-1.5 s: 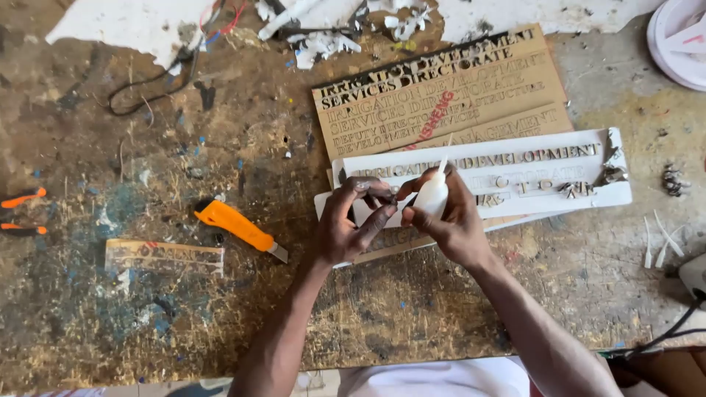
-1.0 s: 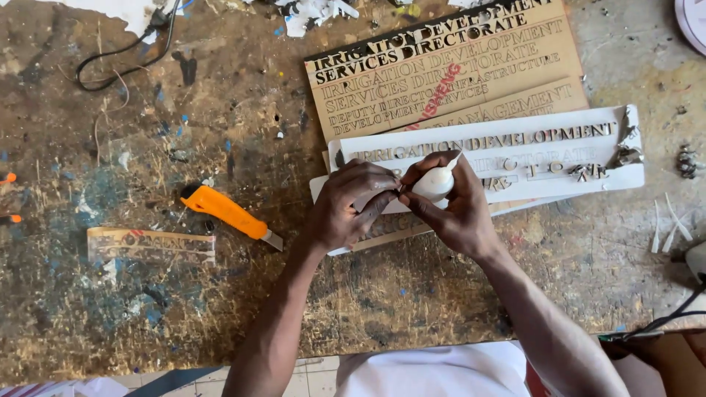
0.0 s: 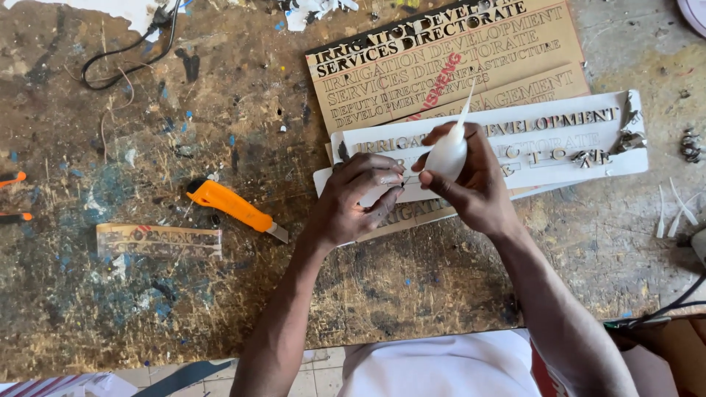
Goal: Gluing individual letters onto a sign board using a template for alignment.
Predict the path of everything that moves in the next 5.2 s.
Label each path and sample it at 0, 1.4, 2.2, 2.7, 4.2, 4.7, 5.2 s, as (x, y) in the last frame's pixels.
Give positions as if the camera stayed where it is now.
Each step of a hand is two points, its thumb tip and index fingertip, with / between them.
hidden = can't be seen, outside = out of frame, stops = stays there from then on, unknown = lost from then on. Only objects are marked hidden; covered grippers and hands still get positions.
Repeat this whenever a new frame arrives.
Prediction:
white glue bottle with long nozzle: (447, 157) (491, 134) (485, 134) (485, 134) (487, 133) stops
left hand: (398, 191)/(404, 181) (392, 176)/(396, 172) stops
right hand: (422, 176)/(434, 137) (478, 141)/(487, 125) (470, 141)/(479, 124) (469, 142)/(477, 124) (472, 141)/(480, 125) stops

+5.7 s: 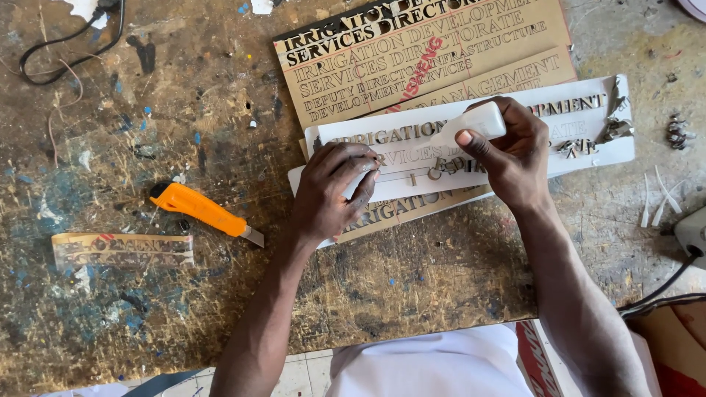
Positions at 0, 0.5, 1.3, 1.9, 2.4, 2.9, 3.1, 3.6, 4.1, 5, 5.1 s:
white glue bottle with long nozzle: (475, 124) (478, 120) (486, 117) (500, 108) (500, 107) (489, 50) (485, 49) (480, 56) stops
small cut-out letter V: (381, 160) (380, 159) (380, 161) (379, 160) (370, 159) (371, 159) (376, 163) (377, 166) (376, 173) (384, 174) (384, 175)
left hand: (373, 172)/(377, 169) (372, 171)/(376, 169) (373, 172)/(377, 168) (375, 173)/(375, 160) (371, 170)/(369, 156) (369, 172)/(367, 155) (372, 175)/(369, 157) (375, 178)/(371, 160) (372, 178)/(376, 169) (373, 182)/(381, 182) (373, 181)/(382, 182)
right hand: (458, 137)/(467, 120) (462, 131)/(472, 117) (475, 126)/(483, 115) (502, 119)/(512, 99) (488, 124)/(507, 91) (479, 66)/(493, 39) (478, 69)/(493, 43) (442, 128)/(437, 123) (387, 176)/(377, 163) (394, 185)/(384, 170) (394, 185)/(385, 172)

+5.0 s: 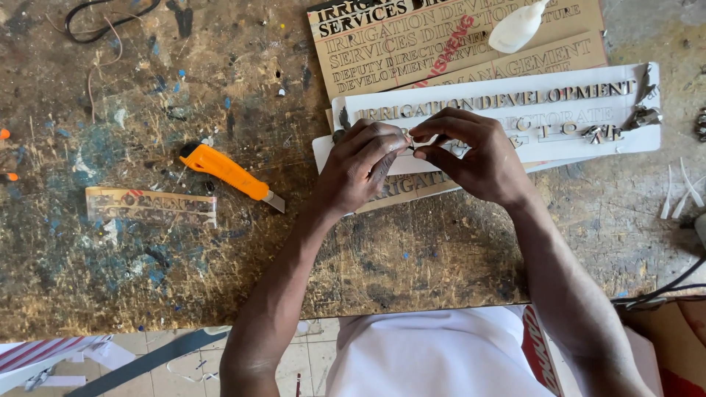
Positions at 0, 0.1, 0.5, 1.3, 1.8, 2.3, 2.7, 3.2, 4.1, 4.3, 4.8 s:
left hand: (399, 146)/(408, 147) (400, 146)/(408, 147) (398, 143)/(407, 137) (398, 147)/(409, 115) (397, 150)/(409, 112) (397, 150)/(408, 112) (396, 149)/(408, 114) (396, 149)/(410, 115) (399, 150)/(411, 126) stops
right hand: (419, 153)/(411, 136) (418, 153)/(411, 138) (430, 146)/(424, 129) (417, 135)/(423, 124) (416, 135)/(422, 124) (418, 135)/(422, 126) (417, 136)/(422, 125) (417, 136)/(422, 125) (413, 137)/(420, 120) (413, 138)/(421, 120) (424, 132)/(421, 119)

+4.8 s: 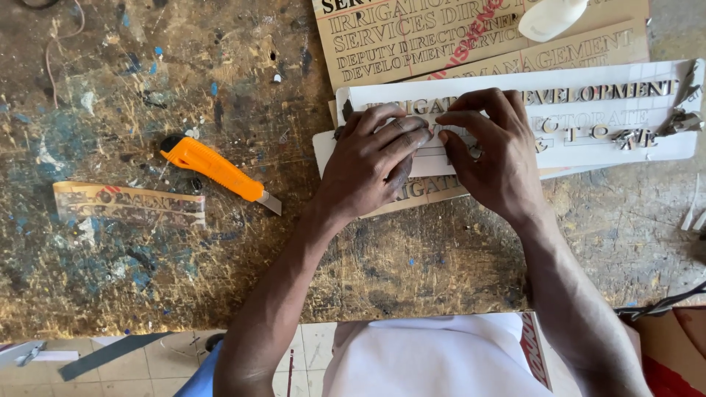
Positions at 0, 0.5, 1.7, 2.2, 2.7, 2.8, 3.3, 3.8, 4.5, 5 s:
left hand: (412, 152)/(427, 129) (414, 157)/(424, 139) (413, 158)/(425, 141) (411, 152)/(426, 145) (412, 153)/(422, 147) stops
right hand: (442, 133)/(440, 119) (445, 132)/(440, 120) (445, 130)/(440, 121) (449, 129)/(441, 125) stops

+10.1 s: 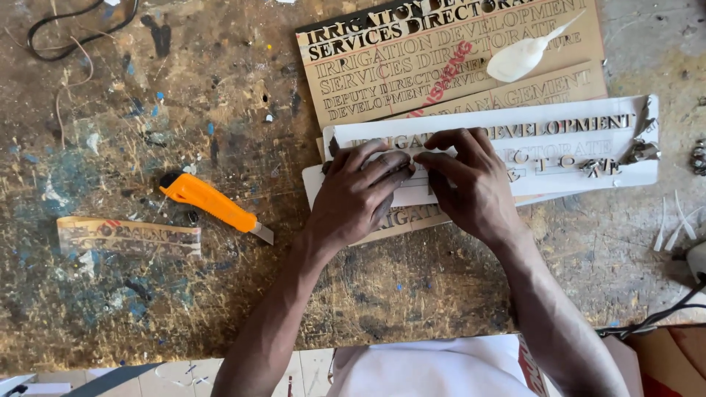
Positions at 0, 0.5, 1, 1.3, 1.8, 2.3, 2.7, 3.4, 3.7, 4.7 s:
left hand: (392, 185)/(405, 179) (391, 185)/(407, 178) (386, 182)/(408, 170) (386, 182)/(409, 169) (390, 186)/(406, 179) (390, 185)/(407, 177) (390, 186)/(405, 179) (392, 187)/(410, 175) (392, 188)/(404, 159) (416, 242)/(481, 161)
right hand: (433, 165)/(422, 164) (433, 165)/(422, 165) (433, 166)/(422, 166) (435, 166)/(422, 167) (431, 165)/(421, 164) (434, 167)/(424, 169) (432, 167)/(423, 167) (435, 166)/(423, 164) (441, 163)/(425, 162) (479, 208)/(462, 123)

